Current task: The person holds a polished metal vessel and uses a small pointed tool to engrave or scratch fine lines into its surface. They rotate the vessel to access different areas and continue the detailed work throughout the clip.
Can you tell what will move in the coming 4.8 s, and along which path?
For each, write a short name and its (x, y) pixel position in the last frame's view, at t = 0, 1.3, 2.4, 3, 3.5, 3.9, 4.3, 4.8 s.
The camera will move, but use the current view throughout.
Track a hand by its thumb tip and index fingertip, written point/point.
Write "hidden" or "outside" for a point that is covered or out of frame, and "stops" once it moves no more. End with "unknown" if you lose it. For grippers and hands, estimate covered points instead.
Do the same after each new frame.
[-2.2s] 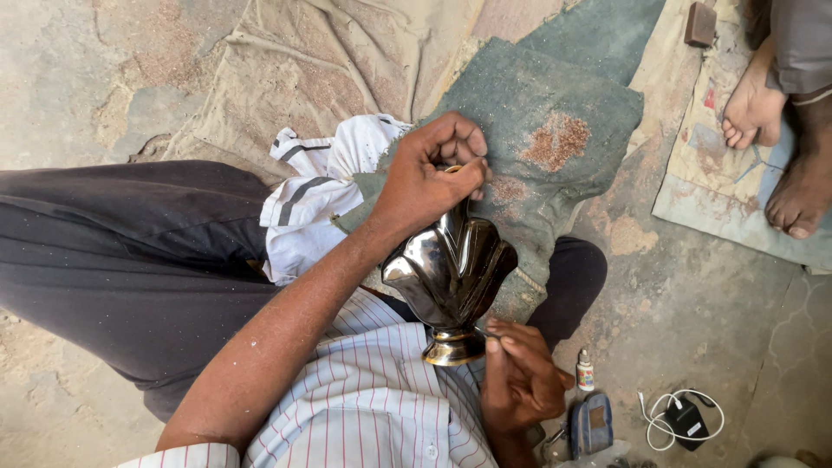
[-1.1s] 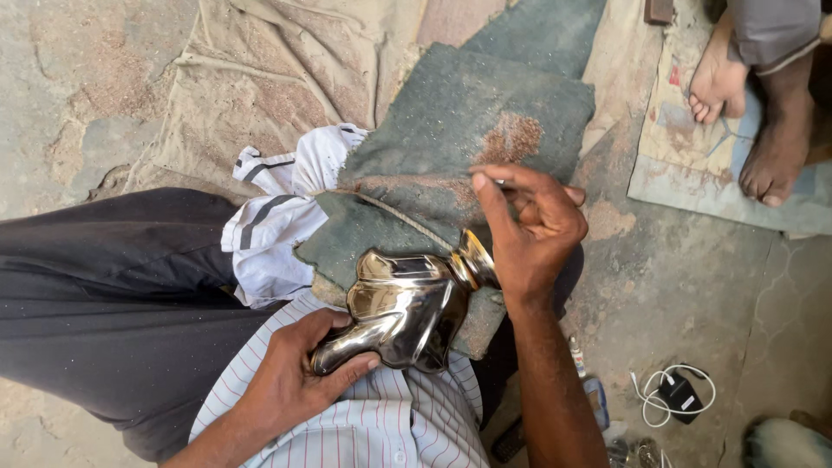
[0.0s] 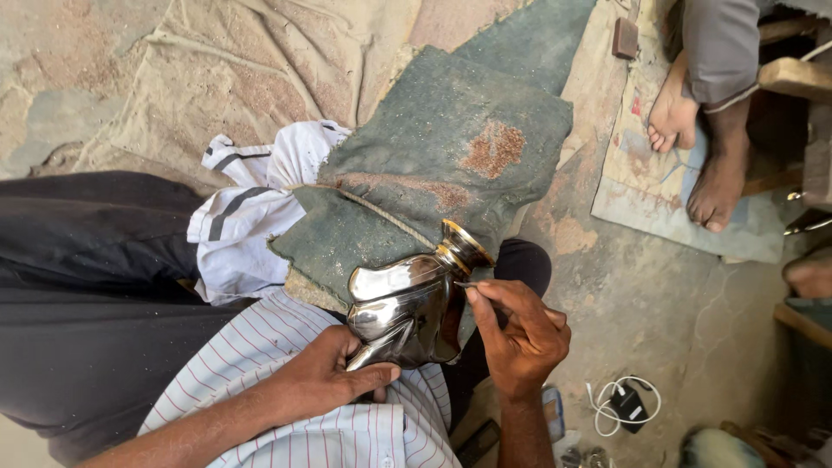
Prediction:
small pointed engraving tool: (471, 285) (471, 292) (468, 296) (466, 313) (463, 323) (460, 333) (457, 340) (458, 342)
left hand: (394, 370)/(379, 374) (404, 369)/(393, 375) stops
right hand: (473, 291)/(487, 279) (478, 297)/(489, 292) (473, 302)/(484, 295) (472, 318)/(482, 313) (469, 329)/(476, 324) (466, 337)/(473, 333) (463, 346)/(470, 342) (463, 348)/(470, 343)

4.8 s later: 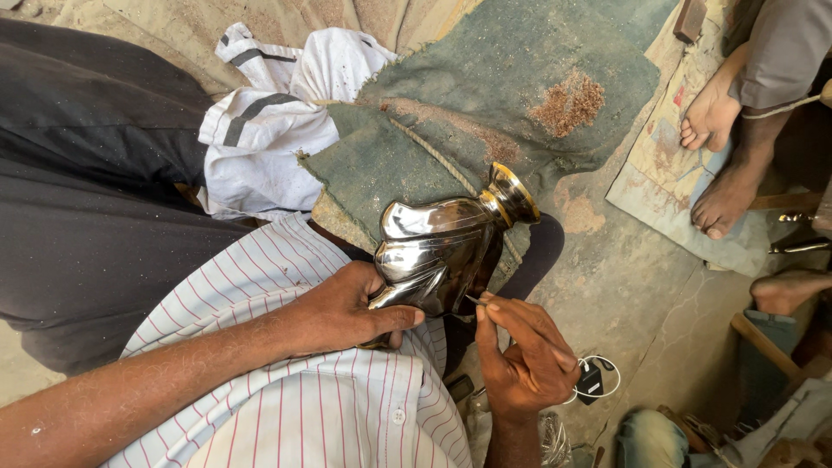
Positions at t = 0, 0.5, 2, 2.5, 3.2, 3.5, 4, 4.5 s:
polished metal vase with gold rims: (437, 254) (436, 255) (441, 255) (441, 252) (427, 257) (421, 258) (414, 262) (413, 260)
small pointed engraving tool: (478, 302) (480, 296) (469, 319) (482, 324) (506, 244) (502, 239) (494, 245) (491, 253)
left hand: (417, 319)/(400, 328) (418, 320)/(402, 330) (421, 321)/(401, 336) (424, 320)/(402, 336) (410, 319)/(392, 332) (405, 319)/(385, 334) (397, 329)/(371, 350) (396, 328)/(369, 347)
right hand: (480, 308)/(493, 305) (482, 303)/(498, 299) (474, 327)/(483, 322) (491, 329)/(497, 328) (510, 250)/(527, 243) (504, 246)/(522, 240) (498, 249)/(516, 248) (495, 257)/(513, 253)

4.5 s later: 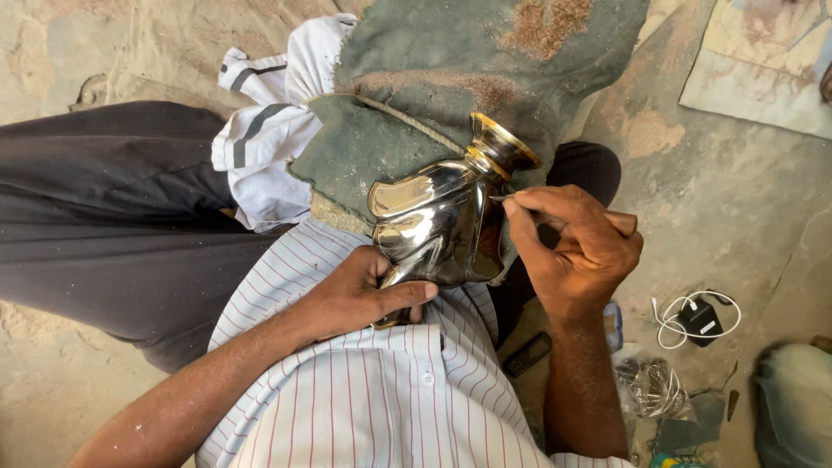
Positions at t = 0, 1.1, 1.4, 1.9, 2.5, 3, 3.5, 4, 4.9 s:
polished metal vase with gold rims: (437, 222) (441, 221) (442, 222) (445, 222) (450, 218) (451, 217) (451, 218) (428, 208) (371, 134)
small pointed engraving tool: (503, 198) (501, 228) (499, 240) (495, 264) (499, 276) (499, 282) (557, 301) (499, 252) (419, 215)
left hand: (431, 292)/(412, 313) (434, 293)/(420, 310) (434, 293)/(421, 308) (435, 294)/(426, 305) (443, 292)/(426, 312) (444, 291)/(429, 311) (439, 289)/(429, 306) (386, 273)/(387, 271) (327, 198)/(320, 145)
right hand: (511, 200)/(526, 192) (507, 230)/(521, 227) (506, 244)/(518, 241) (501, 267)/(513, 262) (505, 281)/(516, 277) (508, 287)/(514, 282) (572, 304)/(590, 306) (505, 252)/(522, 256) (430, 219)/(433, 212)

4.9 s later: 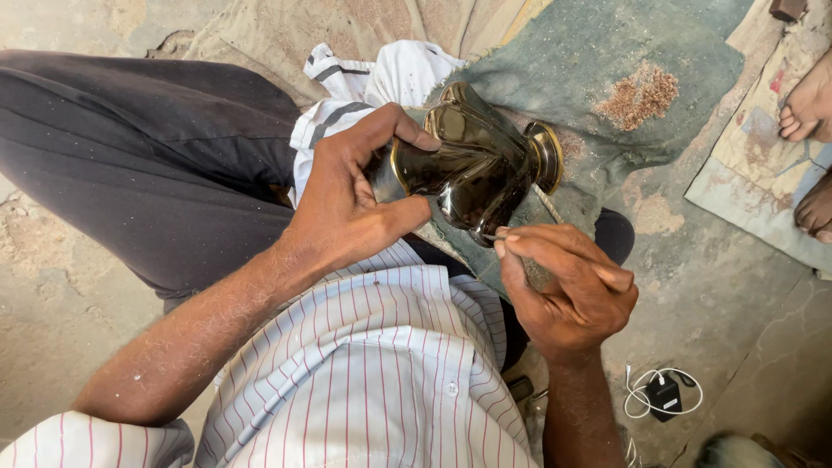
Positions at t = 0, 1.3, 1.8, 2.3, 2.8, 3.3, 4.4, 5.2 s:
polished metal vase with gold rims: (474, 159) (475, 159) (474, 164) (464, 174) (451, 218) (460, 221) (458, 222) (467, 222)
small pointed engraving tool: (497, 238) (494, 237) (499, 244) (526, 239) (520, 213) (523, 190) (524, 191) (522, 213)
left hand: (418, 203)/(424, 156) (422, 202)/(427, 157) (418, 205)/(426, 159) (392, 230)/(400, 181) (414, 299)/(404, 249) (436, 317)/(418, 293) (431, 317)/(422, 291) (434, 318)/(425, 293)
right hand: (502, 244)/(515, 238) (502, 241)/(516, 239) (507, 256)/(520, 252) (533, 245)/(551, 238) (529, 213)/(547, 209) (527, 194)/(546, 187) (527, 193)/(543, 187) (531, 215)/(542, 214)

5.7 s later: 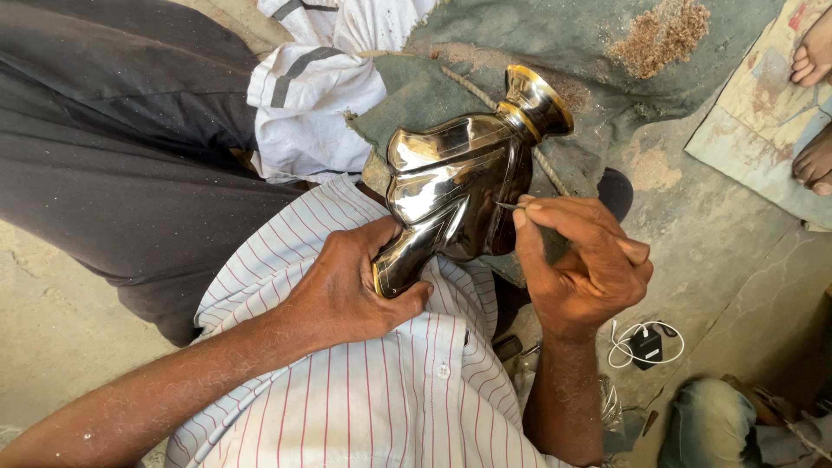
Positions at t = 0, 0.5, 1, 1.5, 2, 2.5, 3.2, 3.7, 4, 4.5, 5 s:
small pointed engraving tool: (512, 207) (504, 230) (496, 249) (495, 258) (486, 266) (522, 164) (521, 160) (517, 174) (514, 185) (510, 196) (508, 194)
right hand: (521, 211)/(537, 208) (507, 234)/(523, 234) (500, 256)/(513, 256) (499, 263)/(509, 267) (492, 274)/(498, 273) (529, 174)/(547, 165) (529, 165)/(546, 158) (526, 177)/(541, 174) (523, 189)/(537, 186) (519, 203)/(532, 199) (516, 202)/(531, 199)

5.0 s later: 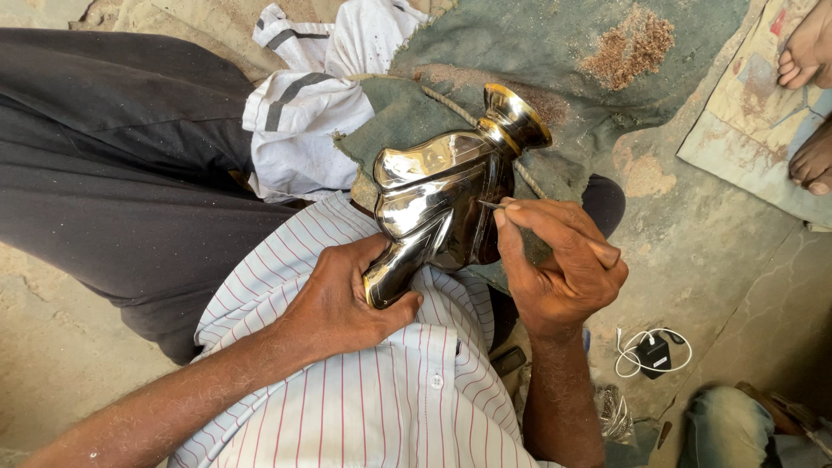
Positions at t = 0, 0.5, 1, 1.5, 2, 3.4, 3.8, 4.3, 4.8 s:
polished metal vase with gold rims: (439, 200) (441, 200) (441, 200) (441, 200) (442, 201) (449, 204) (458, 205) stops
small pointed engraving tool: (493, 205) (490, 220) (485, 237) (481, 250) (479, 262) (513, 169) (514, 166) (516, 165) (506, 172)
left hand: (411, 304)/(402, 286) (410, 303)/(404, 285) (411, 305)/(400, 290) (411, 305)/(400, 287) (411, 306)/(405, 286) (428, 322)/(417, 268) (439, 324)/(423, 270) (439, 326)/(427, 276) (442, 328)/(422, 281)
right hand: (502, 212)/(514, 209) (497, 228)/(510, 223) (490, 244)/(503, 242) (487, 255)/(500, 254) (485, 267)/(495, 268) (520, 177)/(538, 171) (523, 174)/(538, 169) (524, 171)/(538, 166) (515, 175)/(528, 174)

